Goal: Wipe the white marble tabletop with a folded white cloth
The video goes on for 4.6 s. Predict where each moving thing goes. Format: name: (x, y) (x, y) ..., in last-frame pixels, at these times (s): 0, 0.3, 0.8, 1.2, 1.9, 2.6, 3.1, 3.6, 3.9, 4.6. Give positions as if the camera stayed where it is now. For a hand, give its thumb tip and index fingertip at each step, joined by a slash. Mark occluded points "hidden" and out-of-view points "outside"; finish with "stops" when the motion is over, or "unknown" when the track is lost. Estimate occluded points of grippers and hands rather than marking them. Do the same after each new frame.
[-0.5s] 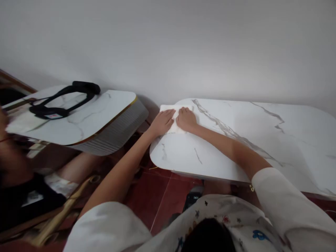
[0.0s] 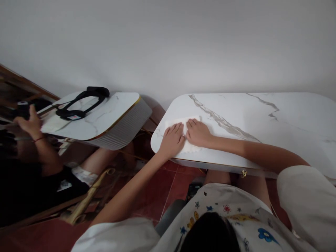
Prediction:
folded white cloth: (184, 135) (190, 114) (195, 99) (199, 108) (211, 133) (218, 97) (218, 122) (240, 151) (238, 119) (244, 99)
left hand: (182, 135)/(183, 125) (189, 112)/(192, 106) (192, 97)/(195, 93) (196, 107)/(200, 101) (210, 132)/(210, 122) (216, 97)/(219, 93) (216, 123)/(218, 114) (241, 155)/(239, 136) (237, 115)/(239, 111) (244, 98)/(246, 95)
right hand: (186, 130)/(187, 122) (194, 109)/(193, 107) (197, 95)/(197, 94) (201, 106)/(203, 101) (214, 129)/(212, 122) (221, 95)/(222, 94) (219, 121)/(223, 114) (247, 147)/(241, 134) (245, 116)/(241, 108) (251, 98)/(248, 94)

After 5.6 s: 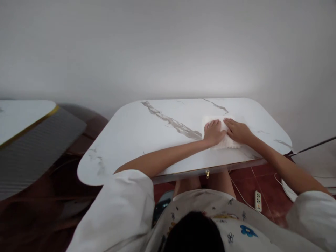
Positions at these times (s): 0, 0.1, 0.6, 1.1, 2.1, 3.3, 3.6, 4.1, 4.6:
folded white cloth: (222, 132) (219, 124) (206, 104) (224, 117) (235, 122) (242, 139) (261, 146) (246, 117) (248, 105)
left hand: (223, 130)/(222, 123) (218, 122)/(219, 117) (207, 101)/(208, 100) (223, 114)/(224, 110) (236, 119)/(235, 116) (243, 138)/(244, 129) (262, 145)/(261, 134) (247, 113)/(247, 112) (250, 104)/(249, 102)
right hand: (228, 129)/(223, 121) (223, 122)/(219, 115) (212, 101)/(209, 98) (228, 115)/(225, 109) (240, 118)/(234, 112) (251, 137)/(242, 126) (269, 142)/(259, 131) (251, 113)/(245, 108) (254, 103)/(250, 100)

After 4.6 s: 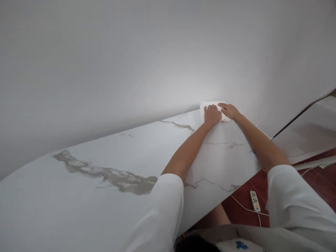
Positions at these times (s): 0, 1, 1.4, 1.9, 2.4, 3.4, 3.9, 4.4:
folded white cloth: (217, 112) (212, 176) outside outside (73, 154) (76, 239) (93, 152) (115, 161)
left hand: (218, 111)/(216, 108) (210, 180)/(207, 161) outside/(55, 250) outside (59, 156)/(72, 144) (56, 245)/(72, 212) (85, 152)/(94, 143) (107, 160)/(117, 147)
right hand: (222, 109)/(217, 105) (216, 170)/(209, 156) outside/(70, 236) outside/(7, 206) (66, 154)/(80, 146) (75, 232)/(85, 210) (95, 148)/(101, 145) (112, 160)/(122, 151)

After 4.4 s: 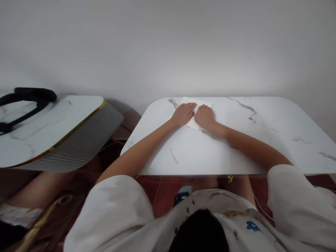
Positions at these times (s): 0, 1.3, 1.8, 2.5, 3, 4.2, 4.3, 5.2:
folded white cloth: (195, 113) (199, 104) (214, 112) (217, 152) (222, 114) (228, 152) (235, 157) (235, 101)
left hand: (192, 111)/(197, 106) (200, 102)/(201, 101) (212, 110)/(215, 104) (217, 150)/(215, 137) (223, 112)/(223, 108) (229, 150)/(227, 137) (237, 155)/(234, 141) (238, 100)/(236, 97)
right hand: (197, 112)/(199, 109) (205, 101)/(202, 100) (216, 111)/(218, 108) (223, 149)/(217, 139) (228, 112)/(223, 106) (235, 150)/(231, 139) (243, 154)/(239, 143) (242, 99)/(238, 96)

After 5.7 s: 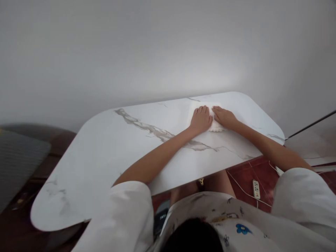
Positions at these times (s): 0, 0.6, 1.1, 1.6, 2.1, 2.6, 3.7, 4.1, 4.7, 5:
folded white cloth: (210, 118) (234, 136) (205, 104) (221, 102) (234, 136) (253, 123) (213, 113) (253, 143) (238, 113) (203, 106)
left hand: (210, 116)/(208, 109) (235, 134)/(230, 123) (209, 103)/(206, 101) (224, 101)/(221, 97) (236, 136)/(232, 124) (259, 123)/(254, 116) (215, 112)/(212, 106) (255, 144)/(249, 130) (240, 109)/(240, 106) (202, 103)/(203, 104)
right hand: (215, 115)/(211, 110) (239, 132)/(233, 125) (212, 102)/(208, 98) (228, 100)/(226, 96) (242, 134)/(237, 126) (262, 122)/(257, 117) (219, 111)/(215, 107) (259, 137)/(250, 129) (246, 109)/(239, 104) (209, 103)/(205, 101)

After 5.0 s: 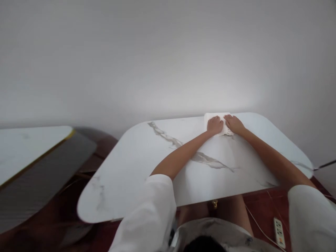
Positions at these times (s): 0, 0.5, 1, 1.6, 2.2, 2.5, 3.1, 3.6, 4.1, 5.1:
folded white cloth: (220, 124) (148, 127) (105, 179) (137, 161) (152, 126) (160, 131) (156, 182) (170, 138) (173, 124) (184, 170)
left hand: (220, 121)/(221, 122) (144, 123)/(149, 120) (99, 174)/(112, 161) (132, 156)/(140, 150) (148, 123)/(153, 120) (157, 127)/(162, 123) (152, 176)/(155, 163) (165, 134)/(168, 131) (170, 120)/(174, 117) (186, 164)/(183, 154)
right hand: (226, 121)/(223, 119) (153, 124)/(155, 122) (108, 175)/(109, 165) (142, 156)/(137, 150) (154, 124)/(154, 122) (160, 131)/(163, 127) (163, 178)/(156, 166) (174, 135)/(168, 130) (175, 123)/(175, 121) (191, 168)/(183, 158)

